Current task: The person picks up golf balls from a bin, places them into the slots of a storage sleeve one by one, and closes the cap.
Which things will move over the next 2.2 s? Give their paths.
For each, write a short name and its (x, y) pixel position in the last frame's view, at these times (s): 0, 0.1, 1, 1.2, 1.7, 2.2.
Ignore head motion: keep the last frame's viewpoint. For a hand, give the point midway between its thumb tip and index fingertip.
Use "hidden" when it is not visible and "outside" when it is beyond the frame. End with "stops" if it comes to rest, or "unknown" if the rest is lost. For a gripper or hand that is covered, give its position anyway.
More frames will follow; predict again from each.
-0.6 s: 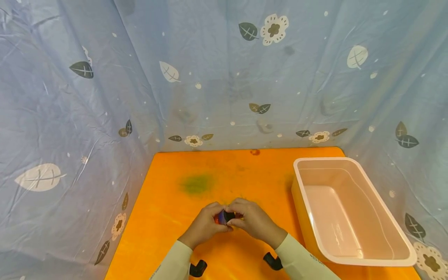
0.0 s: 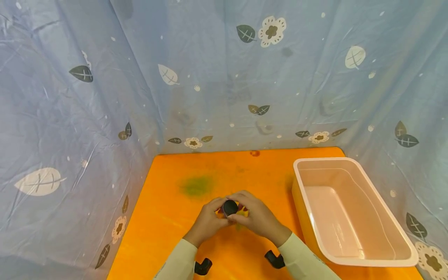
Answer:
left hand: (238, 212) (238, 209) (243, 203) (242, 204) (236, 198) (233, 200)
right hand: (229, 209) (233, 204) (255, 209) (256, 209) (248, 203) (236, 199)

